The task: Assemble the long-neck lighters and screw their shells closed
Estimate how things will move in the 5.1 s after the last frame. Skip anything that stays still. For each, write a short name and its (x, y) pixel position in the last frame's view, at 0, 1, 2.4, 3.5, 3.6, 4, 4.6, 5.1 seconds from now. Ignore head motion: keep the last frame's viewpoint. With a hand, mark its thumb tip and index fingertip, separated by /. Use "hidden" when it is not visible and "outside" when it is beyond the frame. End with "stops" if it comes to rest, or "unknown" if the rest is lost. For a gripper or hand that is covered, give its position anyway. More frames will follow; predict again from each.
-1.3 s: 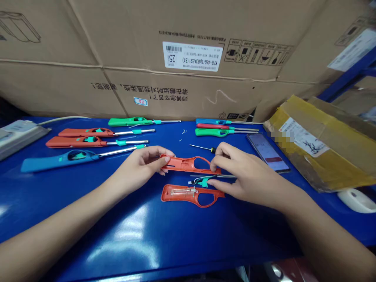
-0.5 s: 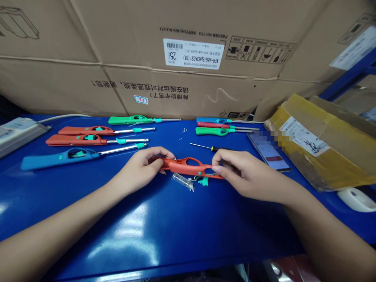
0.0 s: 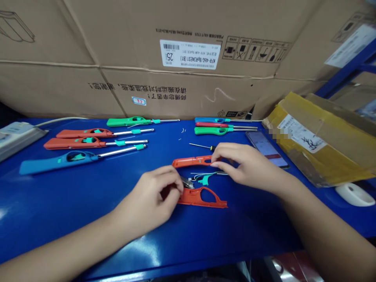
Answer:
orange lighter shell half with slot: (197, 198) (193, 191) stops
orange lighter shell cover half: (197, 161) (194, 162) (186, 163) (190, 159) stops
green lighter trigger: (204, 180) (204, 180) (204, 180) (198, 167) (197, 172) (198, 177) (199, 189) (199, 189)
metal lighter neck with wired igniter: (223, 174) (225, 175) (223, 178) (222, 165) (220, 167) (221, 170) (221, 170) (224, 177)
left hand: (174, 187)/(180, 196) (180, 186)/(182, 181) (175, 163)/(178, 155) (182, 180)/(181, 176) (183, 177)/(185, 166) (180, 174)/(185, 171) (181, 167)/(184, 164) (191, 175)/(194, 171)
right hand: (215, 163)/(214, 166) (217, 175)/(218, 180) (209, 152)/(206, 152) (207, 164)/(207, 167) (207, 168)/(206, 170) (206, 173)/(206, 175) (211, 173)/(207, 174) (200, 182)/(199, 178)

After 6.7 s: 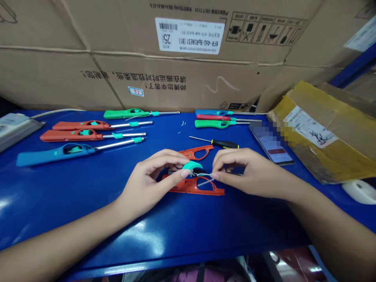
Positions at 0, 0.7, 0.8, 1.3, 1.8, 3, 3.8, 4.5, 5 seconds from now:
green lighter trigger: (192, 166) (195, 172) (195, 171) (198, 175) (201, 173) (201, 178) (219, 178) (221, 173) (216, 166)
metal lighter neck with wired igniter: (231, 170) (245, 174) (247, 175) (258, 178) (258, 178) (258, 178) (221, 191) (231, 178) (230, 173)
left hand: (187, 173)/(192, 167) (192, 180)/(193, 161) (190, 176)/(192, 163) (192, 181)/(194, 171) (183, 190)/(188, 189) (199, 203)/(198, 192) (183, 183)/(186, 182) (183, 183)/(183, 182) (182, 183)/(182, 181)
right hand: (212, 177)/(217, 183) (197, 175)/(195, 170) (198, 175)/(197, 170) (197, 182)/(197, 172) (201, 180)/(202, 174) (203, 185)/(202, 178) (221, 191)/(223, 190) (219, 183)/(224, 182) (216, 174)/(207, 170)

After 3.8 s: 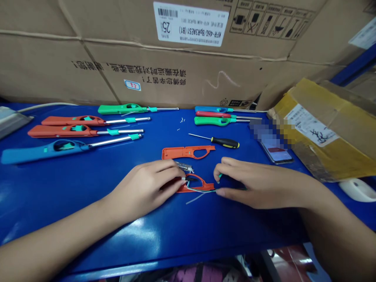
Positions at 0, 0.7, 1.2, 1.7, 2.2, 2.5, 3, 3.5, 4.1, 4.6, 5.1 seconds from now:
orange lighter shell half with slot: (188, 185) (189, 182) (189, 182) (189, 184) (188, 187) (188, 187) (186, 187) (183, 182) stops
green lighter trigger: (220, 176) (222, 171) (217, 164) (206, 168) (201, 176) (197, 177) (196, 178) (193, 176) stops
metal lighter neck with wired igniter: (223, 190) (234, 177) (233, 172) (230, 175) (227, 177) (227, 176) (227, 175) (239, 169) stops
left hand: (183, 182)/(186, 181) (183, 182)/(183, 181) (182, 181)/(182, 180) (182, 183)/(183, 181) (185, 185)/(186, 183) (185, 183)/(188, 181) (183, 183)/(187, 180) (179, 182)/(182, 179) (179, 187)/(181, 178) stops
right hand: (222, 190)/(224, 188) (220, 182)/(224, 181) (217, 172)/(207, 168) (203, 174)/(199, 168) (202, 182)/(195, 176) (197, 183)/(192, 176) (197, 183)/(191, 177) (192, 182)/(188, 178) (191, 179)/(187, 176) (191, 181)/(184, 176) (191, 181)/(187, 179)

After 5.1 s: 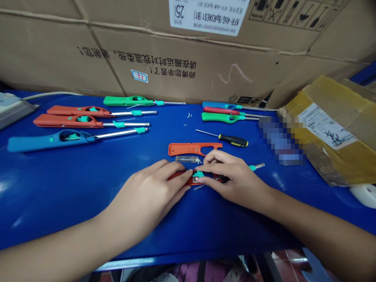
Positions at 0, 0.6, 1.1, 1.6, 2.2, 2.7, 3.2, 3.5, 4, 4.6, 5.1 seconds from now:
green lighter trigger: (199, 175) (200, 177) (202, 177) (203, 177) (200, 183) (203, 186) (203, 187) (202, 185) (202, 182) (203, 186) (201, 183)
metal lighter neck with wired igniter: (253, 168) (254, 168) (234, 174) (264, 165) (260, 165) (261, 169) (261, 172) (263, 173) (261, 173) stops
left hand: (188, 186)/(192, 176) (191, 185)/(194, 177) (191, 186)/(193, 180) (190, 184)/(207, 172) (195, 187)/(205, 171) (193, 189)/(208, 180) (198, 191)/(199, 184) (200, 187)/(201, 184) (198, 186)/(202, 179) (201, 189)/(204, 184) (202, 186)/(205, 181)
right hand: (199, 178)/(195, 176) (201, 181)/(197, 178) (209, 173)/(206, 168) (215, 179)/(213, 184) (211, 184)/(213, 189) (210, 190)/(208, 186) (208, 194)/(209, 189) (207, 190)/(208, 188) (207, 190)/(205, 185) (209, 192)/(211, 190) (207, 187)/(209, 189)

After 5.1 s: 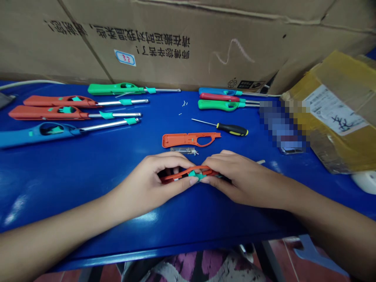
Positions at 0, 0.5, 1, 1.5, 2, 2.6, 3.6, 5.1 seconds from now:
orange lighter shell half with slot: (188, 173) (187, 167) (184, 164) (184, 164) (184, 169) (182, 172) (187, 168) (189, 169)
green lighter trigger: (196, 175) (193, 169) (190, 165) (188, 165) (189, 170) (189, 171) (191, 168) (191, 167)
metal lighter neck with wired igniter: (260, 162) (227, 166) (218, 160) (212, 160) (213, 168) (226, 165) (224, 170) (221, 175)
left hand: (196, 180)/(200, 173) (192, 172)/(196, 161) (188, 168)/(194, 155) (188, 166)/(194, 154) (188, 171)/(198, 162) (191, 175)/(198, 163) (188, 175)/(191, 176) (183, 171)/(189, 169)
right hand: (203, 179)/(205, 181) (208, 179)/(202, 162) (219, 161)/(217, 167) (220, 158)/(211, 164) (213, 172)/(213, 173) (207, 173)/(214, 176) (207, 172)/(206, 178) (213, 163)/(207, 164)

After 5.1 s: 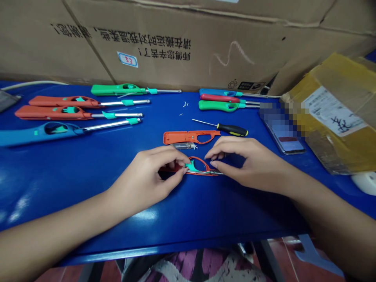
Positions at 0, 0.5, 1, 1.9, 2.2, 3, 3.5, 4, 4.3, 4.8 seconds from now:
clear fuel tank: (184, 146) (184, 146) (184, 146) (177, 154) (180, 164) (178, 164) (178, 165) stops
green lighter trigger: (192, 166) (191, 166) (202, 170) (205, 172) (204, 169) (198, 166) stops
metal lighter neck with wired igniter: (221, 174) (220, 172) (237, 170) (259, 166) (263, 170) (262, 169) (261, 168) stops
left hand: (183, 170)/(190, 168) (184, 173)/(188, 166) (193, 170)/(195, 155) (177, 156)/(176, 153) (182, 168)/(184, 166) (178, 168)/(188, 166) (179, 168)/(189, 165) (180, 169)/(189, 166) stops
right hand: (213, 163)/(207, 163) (211, 171)/(216, 176) (214, 164)/(213, 166) (198, 176)/(195, 178) (200, 174)/(195, 174) (201, 170)/(198, 172) stops

